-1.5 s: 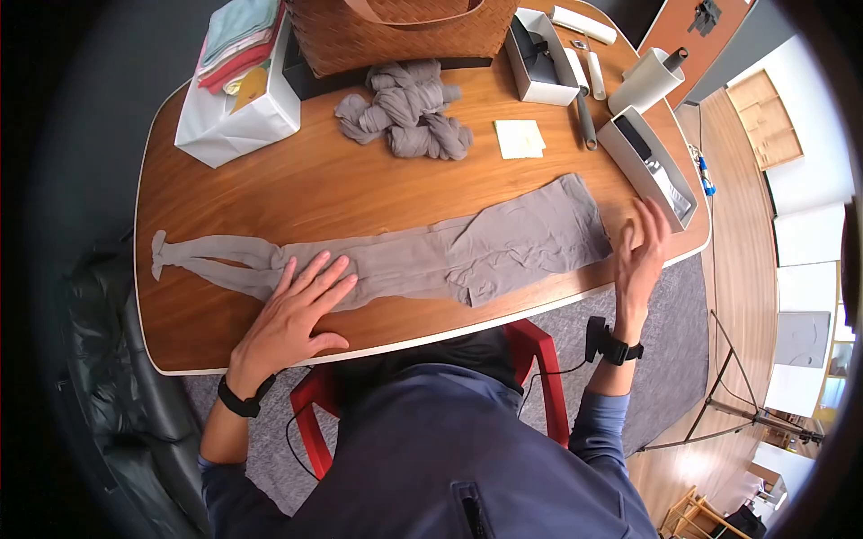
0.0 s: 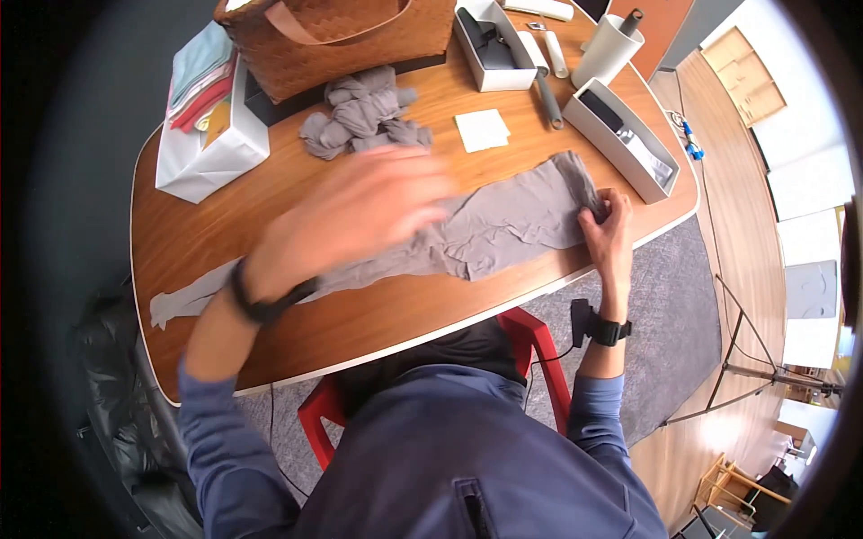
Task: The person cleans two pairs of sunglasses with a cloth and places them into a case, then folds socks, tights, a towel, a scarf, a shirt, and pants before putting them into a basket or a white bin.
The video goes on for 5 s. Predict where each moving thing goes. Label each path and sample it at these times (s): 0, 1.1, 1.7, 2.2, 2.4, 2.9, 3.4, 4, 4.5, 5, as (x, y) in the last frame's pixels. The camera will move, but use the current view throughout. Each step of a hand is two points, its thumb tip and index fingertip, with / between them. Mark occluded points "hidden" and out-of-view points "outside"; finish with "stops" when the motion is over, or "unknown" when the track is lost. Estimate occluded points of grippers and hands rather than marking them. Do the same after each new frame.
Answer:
gray tights: (452, 240) (467, 242) (478, 234) (481, 231) (479, 229) (488, 228) (497, 225) (498, 223) (501, 224) (509, 223)
left hand: (437, 218)/(439, 197) (512, 179)/(527, 179) (508, 183)/(519, 180) (492, 194)/(500, 186) (485, 192)/(490, 191) (493, 190)/(506, 184) (488, 203)/(497, 194) (484, 202)/(497, 198) (494, 204)/(509, 196) (490, 201)/(497, 194)
right hand: (586, 213)/(598, 198) (553, 236)/(550, 213) (544, 235)/(545, 216) (530, 235)/(534, 222) (517, 239)/(514, 229) (517, 235)/(516, 226) (521, 235)/(527, 223) (513, 239)/(523, 225) (510, 237)/(519, 221) (524, 233)/(531, 216)

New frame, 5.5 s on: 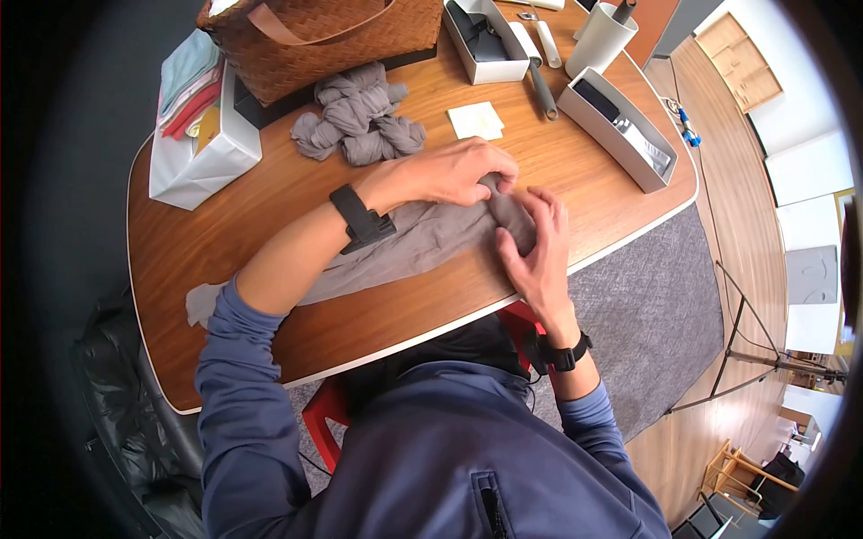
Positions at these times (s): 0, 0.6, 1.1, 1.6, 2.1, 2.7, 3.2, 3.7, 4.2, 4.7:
gray tights: (504, 218) (497, 217) (487, 206) (485, 218) (472, 204) (492, 189) (506, 214) (430, 239) (312, 271) (303, 265)
left hand: (488, 196)/(498, 185) (481, 197)/(489, 187) (472, 197)/(484, 182) (463, 202)/(485, 185) (464, 198)/(477, 171) (474, 276)/(456, 253) (481, 239)/(468, 228) (421, 237)/(417, 223) (337, 235)/(320, 193) (326, 282)/(322, 246)
right hand: (510, 234)/(517, 207) (507, 234)/(511, 209) (500, 239)/(507, 214) (491, 241)/(497, 214) (491, 243)/(490, 210) (509, 208)/(520, 185) (504, 226)/(514, 205) (459, 239)/(463, 217) (360, 275)/(352, 242) (342, 264)/(338, 234)

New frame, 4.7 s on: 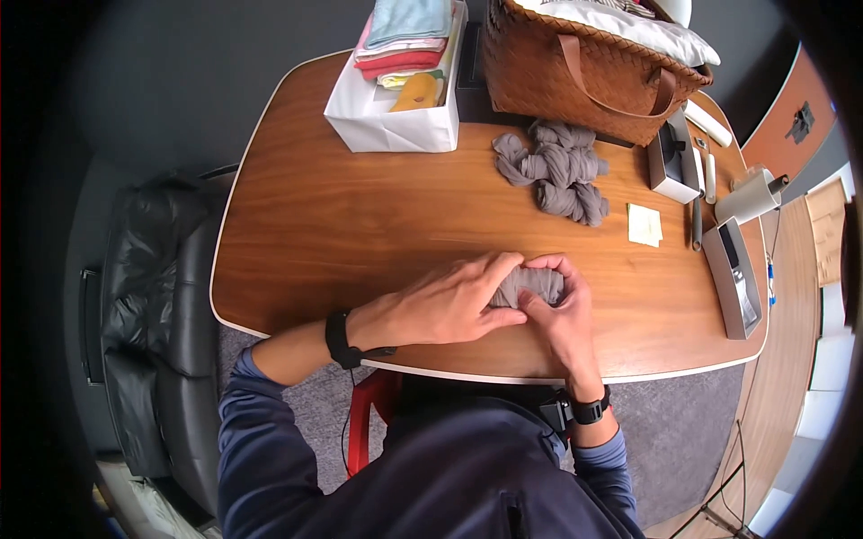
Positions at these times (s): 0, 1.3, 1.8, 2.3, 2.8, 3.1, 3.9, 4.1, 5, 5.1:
gray tights: (526, 286) (409, 100) (409, 100) hidden hidden hidden hidden hidden hidden hidden
gray tights: (539, 163) (556, 166) (541, 267) (550, 290) (518, 291) (529, 273) (553, 291) (563, 288) (551, 273) (563, 294)
left hand: (506, 302)/(518, 270) (563, 181)/(584, 153) (547, 299)/(549, 243) (527, 324)/(529, 301) (466, 211)/(455, 220) (493, 289)/(510, 242) (446, 293)/(438, 291) (390, 266)/(384, 266) (520, 329)/(548, 297) (523, 340)/(550, 309)
right hand: (519, 291)/(528, 266) (567, 305)/(565, 286) (563, 300)/(562, 255) (566, 307)/(581, 263) (573, 330)/(560, 291) (578, 304)/(573, 289) (632, 313)/(637, 288) (654, 319)/(659, 298) (638, 306)/(639, 294) (662, 319)/(662, 310)

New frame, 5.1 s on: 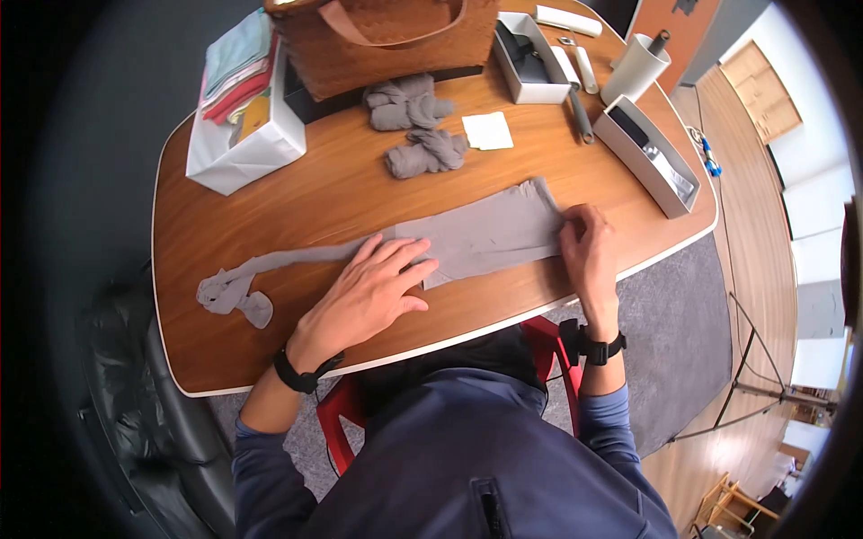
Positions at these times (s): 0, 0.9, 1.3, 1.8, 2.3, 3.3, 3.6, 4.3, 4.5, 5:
gray tights: (458, 243) (511, 253) (507, 239) (505, 246) (498, 245) (491, 231) (491, 190) (495, 114) (486, 74) (394, 70)
left hand: (418, 306)/(431, 265) (547, 205)/(551, 199) (530, 178)/(544, 177) (537, 193)/(555, 193) (532, 198)/(546, 192) (513, 192)/(527, 176) (498, 162)/(504, 143) (483, 82)/(482, 79) (468, 62)/(462, 45) (392, 58)/(391, 51)
right hand: (572, 227)/(569, 218) (570, 221)/(564, 210) (576, 221)/(565, 207) (564, 229)/(564, 216) (551, 219)/(554, 213) (525, 209)/(532, 186) (514, 167)/(517, 146) (518, 87)/(512, 73) (495, 50)/(485, 32) (408, 55)/(401, 38)

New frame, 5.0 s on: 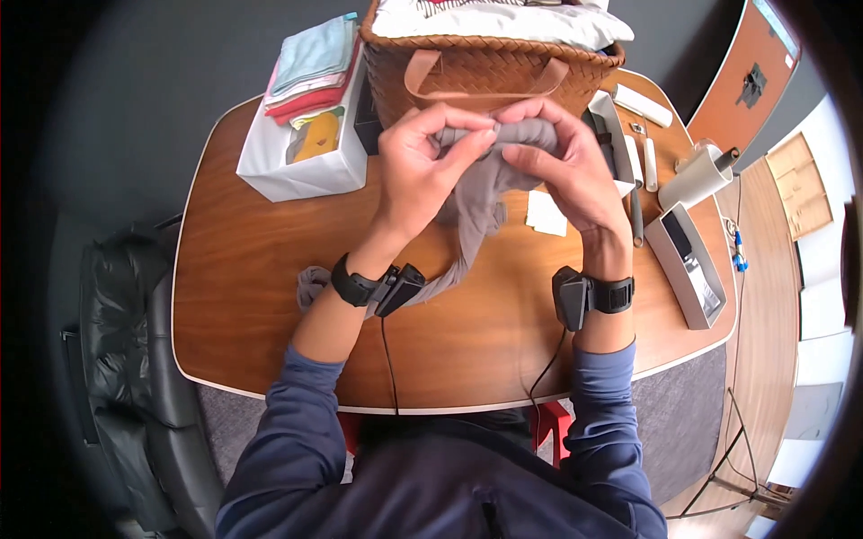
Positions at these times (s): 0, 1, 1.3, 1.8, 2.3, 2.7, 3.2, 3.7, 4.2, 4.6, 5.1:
gray tights: (488, 155) (442, 148) (438, 140) (427, 172) (426, 170) (421, 193) (385, 192) (386, 231) (346, 199) (299, 139) (285, 147)
left hand: (489, 140)/(488, 131) (440, 151)/(439, 129) (443, 148)/(447, 120) (425, 151)/(427, 142) (419, 154)/(421, 151) (417, 159)/(414, 154) (382, 173)/(382, 173) (377, 200)/(387, 191) (354, 190)/(356, 166) (289, 146)/(285, 140) (480, 237)/(492, 203)
right hand: (508, 145)/(504, 122) (465, 150)/(459, 122) (468, 146)/(460, 114) (466, 166)/(448, 146) (459, 157)/(445, 144) (459, 176)/(446, 159) (434, 183)/(425, 166) (412, 215)/(395, 202) (405, 208)/(388, 185) (492, 157)/(469, 140) (610, 119)/(596, 104)

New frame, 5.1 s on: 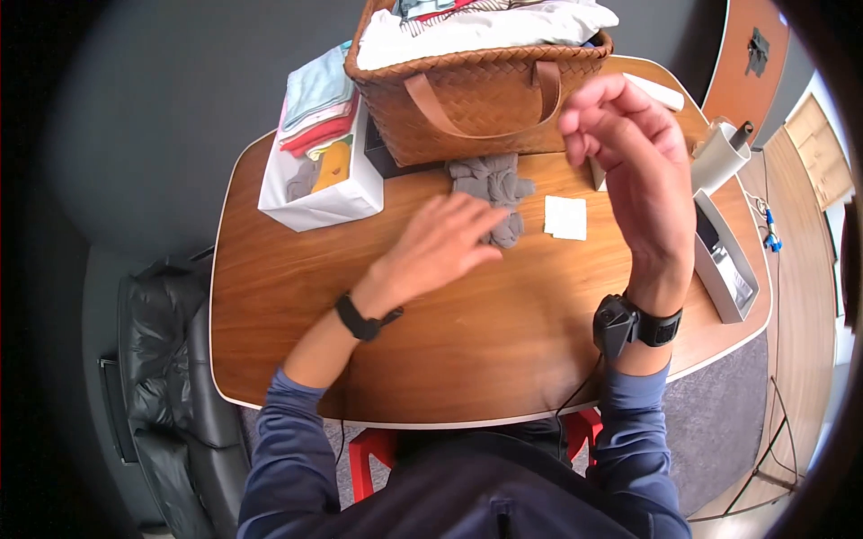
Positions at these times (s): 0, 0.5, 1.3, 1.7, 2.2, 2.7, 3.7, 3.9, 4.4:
gray tights: (502, 228) (404, 196) (438, 189) (468, 160) (441, 187) (443, 221) (429, 239) (410, 226) (415, 264)
left hand: (494, 252)/(501, 215) (377, 181)/(404, 159) (408, 247)/(406, 146) (304, 189)/(299, 164) (361, 190)/(380, 198) (414, 203)/(420, 180) (357, 205)/(361, 217) (295, 190)/(302, 197) (263, 226)/(268, 239)
right hand: (591, 115)/(572, 102) (450, 216)/(445, 154) (445, 209)/(431, 157) (490, 178)/(492, 143) (451, 205)/(440, 156) (437, 217)/(423, 161) (502, 242)/(501, 230) (518, 232)/(511, 219) (523, 247)/(517, 230)

